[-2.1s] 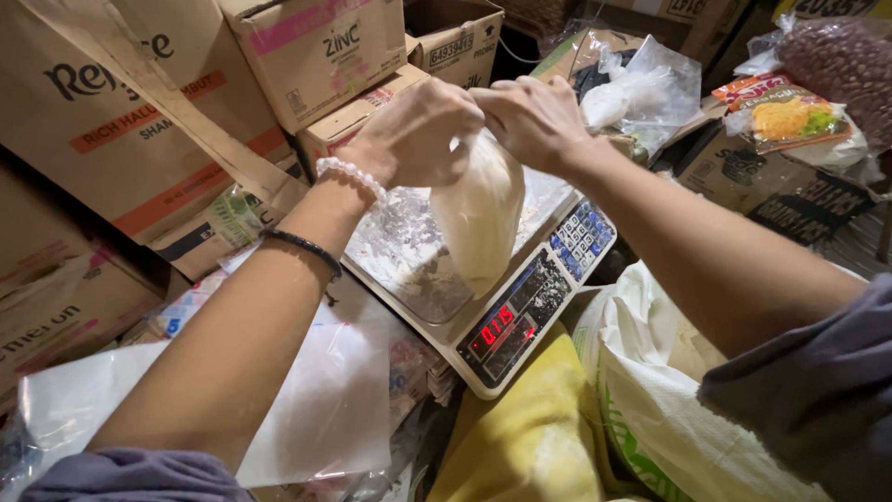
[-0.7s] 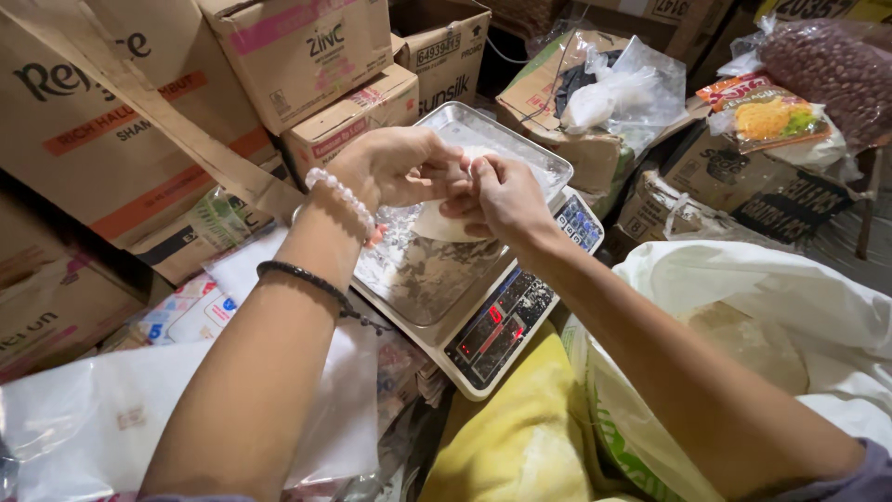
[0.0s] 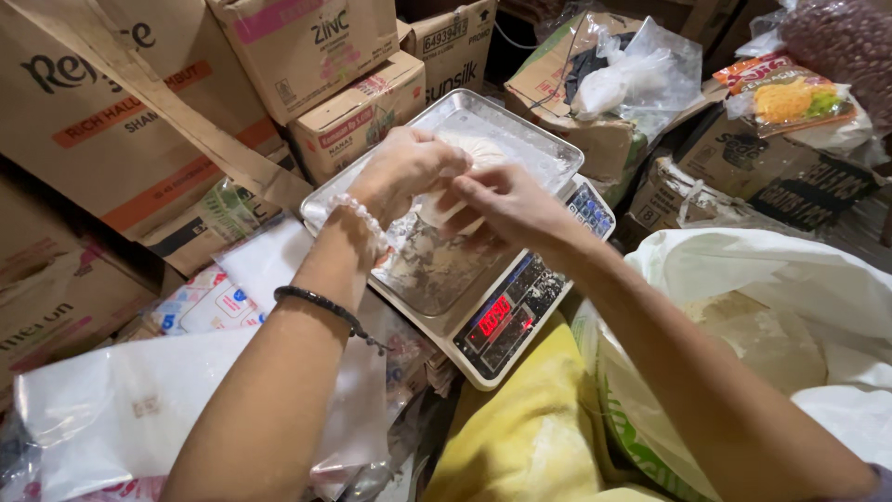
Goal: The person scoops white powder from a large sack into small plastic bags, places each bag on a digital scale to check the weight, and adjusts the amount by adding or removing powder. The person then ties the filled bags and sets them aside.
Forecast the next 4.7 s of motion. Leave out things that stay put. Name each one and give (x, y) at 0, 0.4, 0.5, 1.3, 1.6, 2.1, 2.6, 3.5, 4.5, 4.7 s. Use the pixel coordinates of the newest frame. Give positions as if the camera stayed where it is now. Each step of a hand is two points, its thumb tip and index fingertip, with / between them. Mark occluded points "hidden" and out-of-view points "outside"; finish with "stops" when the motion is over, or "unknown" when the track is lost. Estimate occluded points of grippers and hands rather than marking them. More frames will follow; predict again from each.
plastic bag filled with white powder: (463, 188) (467, 202) (468, 202) (453, 193) (453, 196) (457, 194) (460, 192) (488, 198) (491, 219) (491, 219)
left hand: (458, 157)/(460, 164) (452, 183)/(449, 172) (448, 185)/(449, 172) (450, 154)/(442, 156) (448, 147)/(440, 162) (445, 140)/(453, 140) (460, 119)/(456, 130) (481, 145)/(476, 122) (490, 167)/(468, 138) (475, 165)/(469, 140)
right hand: (458, 183)/(449, 209) (463, 174)/(491, 111) (464, 175)/(489, 108) (460, 149)/(462, 144) (464, 150)/(468, 146) (461, 152)/(461, 135) (460, 150)/(479, 151) (477, 125)/(483, 131) (454, 110)/(470, 125) (454, 103)/(469, 123)

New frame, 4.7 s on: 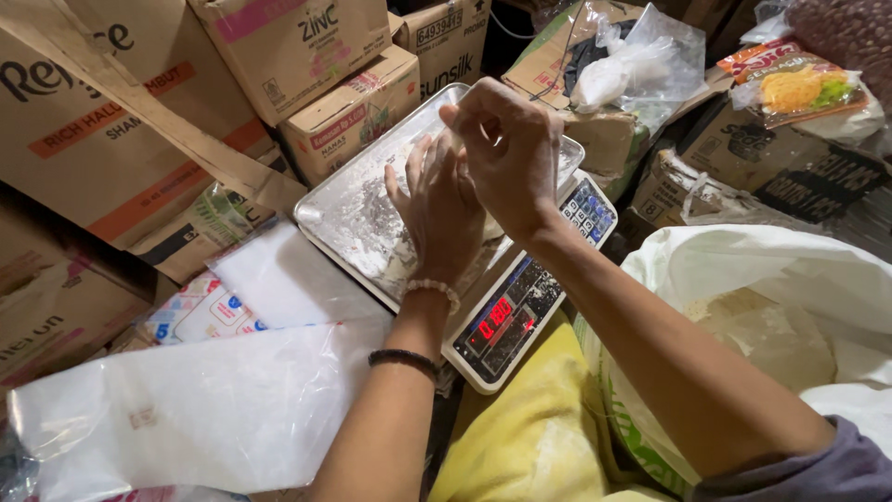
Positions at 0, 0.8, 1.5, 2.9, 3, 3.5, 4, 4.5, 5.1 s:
plastic bag filled with white powder: (488, 223) (489, 196) (548, 220) (835, 350) (866, 367) outside outside outside outside
left hand: (470, 167)/(464, 141) (447, 137)/(468, 142) (514, 118)/(534, 134) outside outside outside outside outside outside
right hand: (447, 105)/(463, 125) (511, 150)/(484, 171) (577, 164)/(526, 180) (838, 329)/(765, 309) (877, 338)/(796, 310) outside/(883, 358) outside outside outside

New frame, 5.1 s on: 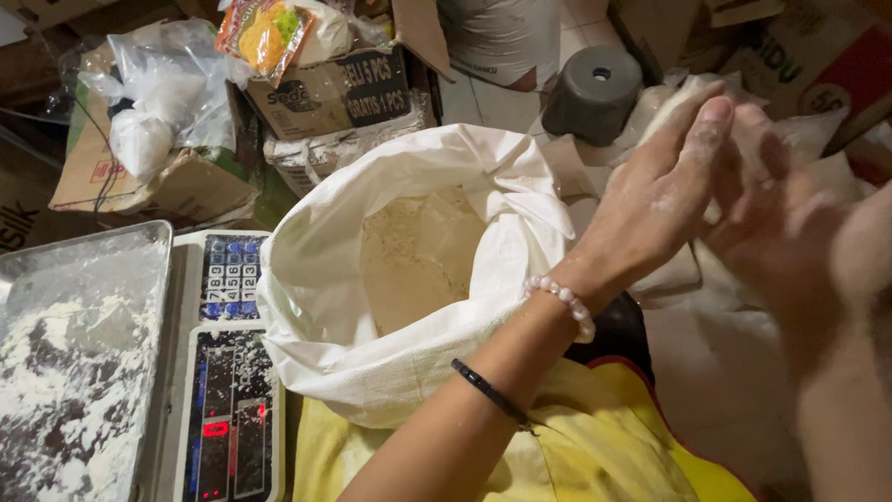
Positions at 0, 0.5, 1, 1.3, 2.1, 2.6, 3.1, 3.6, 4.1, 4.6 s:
left hand: (718, 108)/(714, 78) (690, 112)/(689, 86) (379, 206)/(410, 151) (243, 290)/(277, 232) (166, 383)/(214, 323) (94, 482)/(147, 410) outside outside outside outside
right hand: (878, 146)/(730, 117) outside/(746, 96) (624, 155)/(470, 124) (446, 207)/(323, 201) (345, 263)/(190, 306) (199, 379)/(133, 386) (101, 478)/(47, 495) outside outside outside

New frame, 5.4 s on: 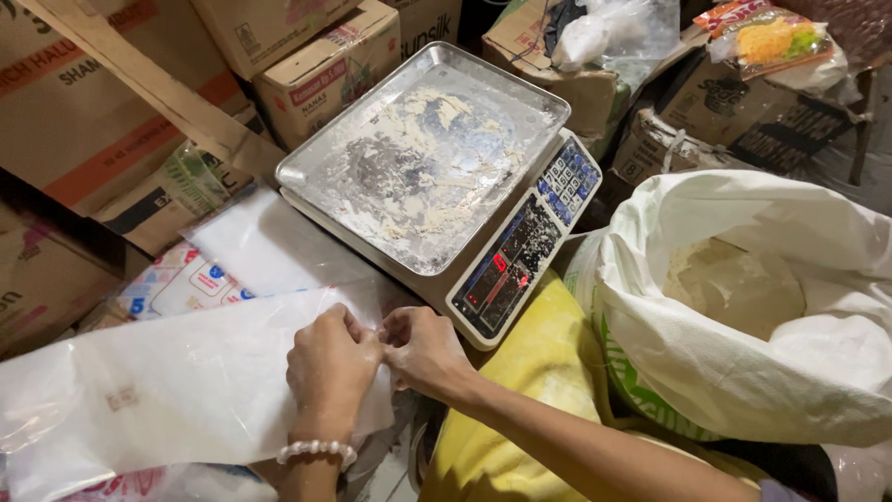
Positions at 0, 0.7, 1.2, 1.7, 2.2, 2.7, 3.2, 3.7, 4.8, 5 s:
left hand: (368, 335)/(354, 339) (359, 327)/(340, 322) (342, 313)/(333, 319) (350, 305)/(338, 309) (359, 296)/(347, 320) (363, 298)/(348, 323) (347, 317)/(336, 320) (356, 316)/(349, 323) (345, 317)/(328, 305) (344, 341)/(336, 311)
right hand: (377, 348)/(385, 342) (361, 342)/(373, 320) (339, 337)/(355, 328) (342, 336)/(364, 325) (348, 322)/(370, 315) (358, 320)/(363, 334) (335, 352)/(369, 331) (360, 351)/(369, 328) (350, 364)/(357, 374) (352, 357)/(360, 367)

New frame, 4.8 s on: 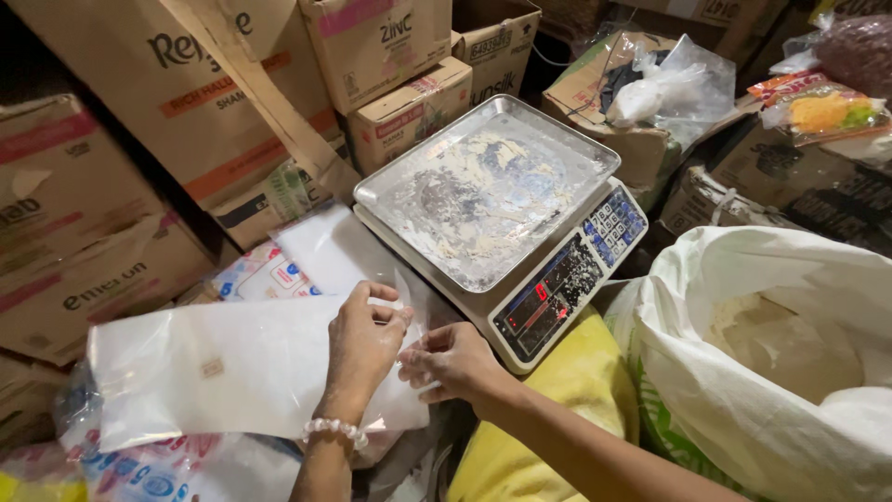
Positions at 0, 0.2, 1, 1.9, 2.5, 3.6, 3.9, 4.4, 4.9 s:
empty clear plastic bag: (279, 365) (279, 368) (277, 367) (523, 252) (621, 287) (738, 334) (766, 331) (800, 322) (812, 343)
left hand: (407, 309)/(392, 298) (407, 327)/(402, 301) (417, 341)/(405, 312) (413, 317)/(408, 303) (529, 347)/(535, 345) (768, 297)/(756, 319) (816, 303)/(777, 319) (760, 266)/(737, 269) (767, 280)/(748, 295)
right hand: (404, 353)/(407, 365) (405, 349)/(410, 360) (409, 293)/(403, 332) (637, 213)/(610, 219) (783, 218)/(762, 218) (755, 314)/(740, 301) (789, 329)/(785, 310) (846, 356)/(856, 349) (873, 331)/(863, 333)

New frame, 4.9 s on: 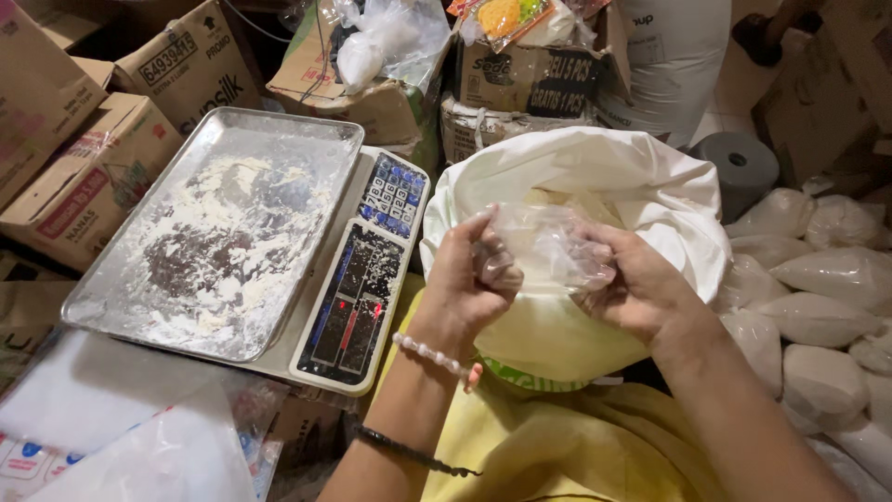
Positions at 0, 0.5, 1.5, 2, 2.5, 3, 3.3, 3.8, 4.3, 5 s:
empty clear plastic bag: (546, 254) (547, 237) (552, 252) (544, 251) (524, 238) (528, 237) (529, 237) (548, 236) (545, 239) (559, 242)
left hand: (493, 215)/(480, 241) (491, 211)/(516, 204) (515, 263)/(541, 212) (497, 262)/(518, 210) (484, 251)/(492, 221) (481, 248)/(495, 223) (481, 248)/(498, 225) (507, 247)/(515, 226) (508, 251)/(514, 229) (544, 274)/(527, 238)
right hand: (581, 219)/(576, 224) (605, 199)/(590, 217) (565, 244)/(563, 207) (547, 291)/(548, 209) (572, 255)/(577, 178) (564, 230)/(598, 190) (574, 236)/(565, 167) (566, 221)/(568, 178) (572, 231)/(594, 205) (565, 223)/(569, 241)

